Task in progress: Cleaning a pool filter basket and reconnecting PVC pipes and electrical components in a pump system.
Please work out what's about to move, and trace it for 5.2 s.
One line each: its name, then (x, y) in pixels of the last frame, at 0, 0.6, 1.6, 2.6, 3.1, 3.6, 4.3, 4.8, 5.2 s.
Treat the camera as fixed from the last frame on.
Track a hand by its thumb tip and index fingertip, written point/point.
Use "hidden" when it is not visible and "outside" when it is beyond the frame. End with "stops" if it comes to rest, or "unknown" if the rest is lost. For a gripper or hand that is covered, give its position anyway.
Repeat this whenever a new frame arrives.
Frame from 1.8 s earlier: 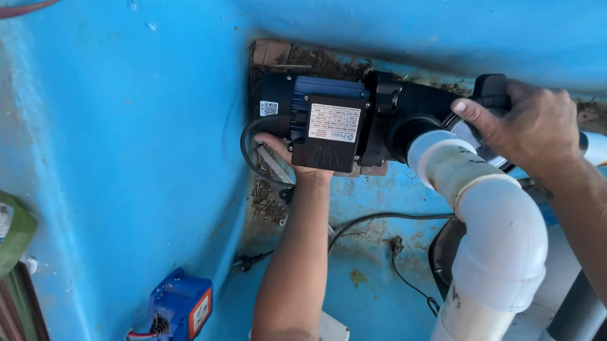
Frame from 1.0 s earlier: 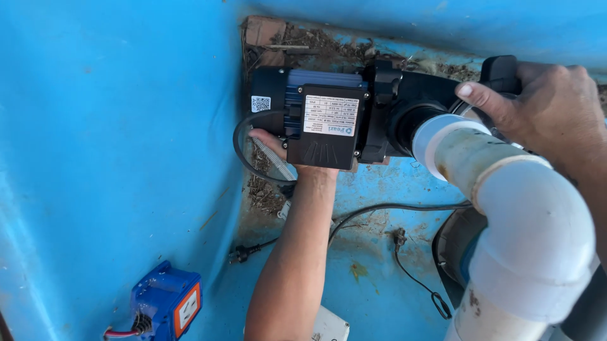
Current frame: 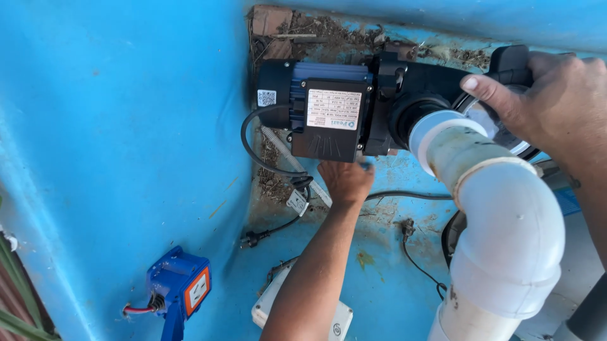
black and blue pool pump: (381, 104) (412, 107) (448, 88) stops
white and grey PVC pipe with elbow: (493, 289) (493, 289) (469, 299) (527, 327) (533, 319) (550, 337) outside (474, 314) (483, 321)
clear strainer lid with black locking ring: (493, 118) (512, 125) (552, 111) stops
left hand: (375, 165)/(355, 154) (388, 224)/(395, 207) outside/(526, 330) outside/(511, 279) (600, 310)/(563, 308) (606, 331)/(563, 309) outside/(530, 272) outside outside
right hand: (469, 84)/(529, 96) (489, 87)/(562, 54) outside outside outside outside outside/(484, 337) outside outside

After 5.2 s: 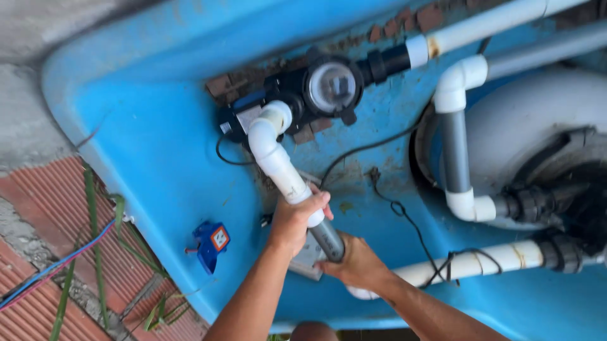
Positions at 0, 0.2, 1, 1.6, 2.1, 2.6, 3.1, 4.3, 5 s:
black and blue pool pump: (285, 98) (285, 98) (285, 98) (285, 98) (285, 98) (285, 98) (283, 94) (268, 101) (269, 99)
black pump power cord with plug: (249, 164) (249, 164) (249, 164) (278, 166) (265, 194) (309, 169) (272, 160) (311, 179) (311, 179)
clear strainer lid with black locking ring: (333, 86) (333, 86) (333, 86) (333, 86) (333, 86) (333, 86) (333, 86) (329, 106) (328, 87)
left hand: (326, 194)/(319, 196) (250, 186)/(306, 171) (302, 142)/(296, 142) (287, 167)/(269, 167) (257, 188)/(265, 190) (292, 155)/(268, 143) (307, 100)/(272, 85) (287, 112)/(274, 98) (283, 107)/(277, 93)
right hand: (318, 268)/(327, 250) (359, 229)/(363, 205) (339, 134)/(353, 120) (375, 224)/(378, 204) (315, 202)/(309, 190) (326, 205)/(329, 205) (323, 200)/(332, 201) (297, 117)/(295, 95) (293, 113)/(294, 92)

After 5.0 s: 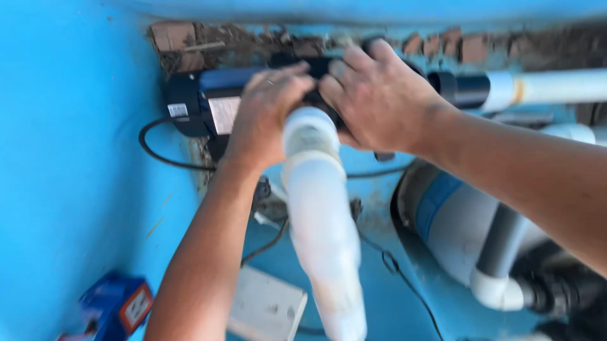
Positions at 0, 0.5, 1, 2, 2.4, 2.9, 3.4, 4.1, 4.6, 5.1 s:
black pump power cord with plug: (263, 189) (263, 189) (298, 207) (272, 171) (218, 226) (212, 227) (218, 234) (214, 231) (210, 236) (211, 236)
left hand: (319, 118)/(315, 91) (290, 182)/(252, 159) (273, 239)/(253, 228) (320, 327)/(315, 306) (235, 306)/(228, 298) (187, 297)/(178, 286) (226, 286)/(207, 274) (213, 311)/(205, 292) (183, 289)/(185, 289) (175, 286)/(177, 295)
right hand: (327, 130)/(341, 97) (405, 319)/(409, 285) (412, 327)/(412, 298) (339, 332)/(330, 306) outside outside outside outside outside outside

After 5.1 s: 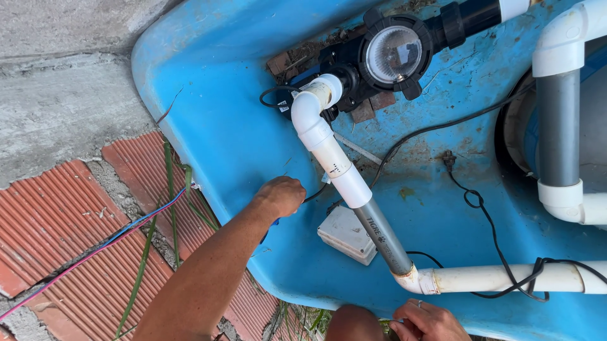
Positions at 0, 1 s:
black pump power cord with plug: (319, 189) (308, 202)

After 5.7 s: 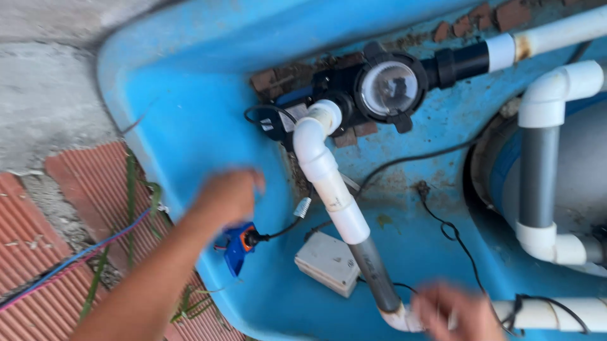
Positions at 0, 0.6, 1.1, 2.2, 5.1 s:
left hand: (246, 194)/(262, 186) (438, 40)/(366, 60) (436, 41)/(366, 71) (434, 50)/(374, 69) (229, 223)/(249, 218)
right hand: (423, 280)/(418, 275) (380, 125)/(401, 154) (382, 131)/(401, 147) (375, 138)/(378, 145) outside

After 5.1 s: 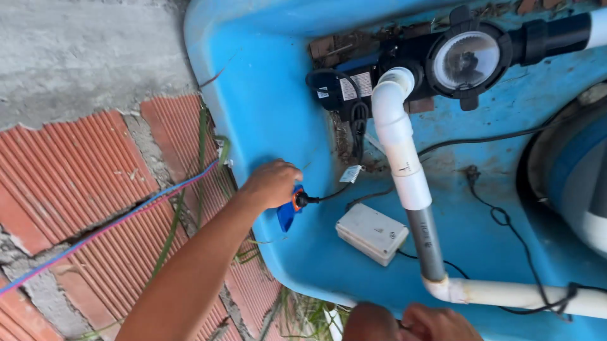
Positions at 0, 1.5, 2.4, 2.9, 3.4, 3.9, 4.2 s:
black pump power cord with plug: (358, 147) (356, 187) (416, 157) (410, 182) (351, 167) (336, 195) (336, 199)
left hand: (285, 183)/(301, 180) (343, 209)/(341, 198) (403, 198)/(400, 195) (410, 176)/(409, 171) (355, 188)/(360, 196) (369, 275)/(367, 259) (386, 270)/(372, 266)
right hand: (389, 327)/(409, 330) (363, 259)/(361, 245) (443, 187)/(435, 180) (425, 188)/(419, 179) (428, 192)/(423, 184) (410, 312)/(405, 288) (436, 299)/(430, 282)

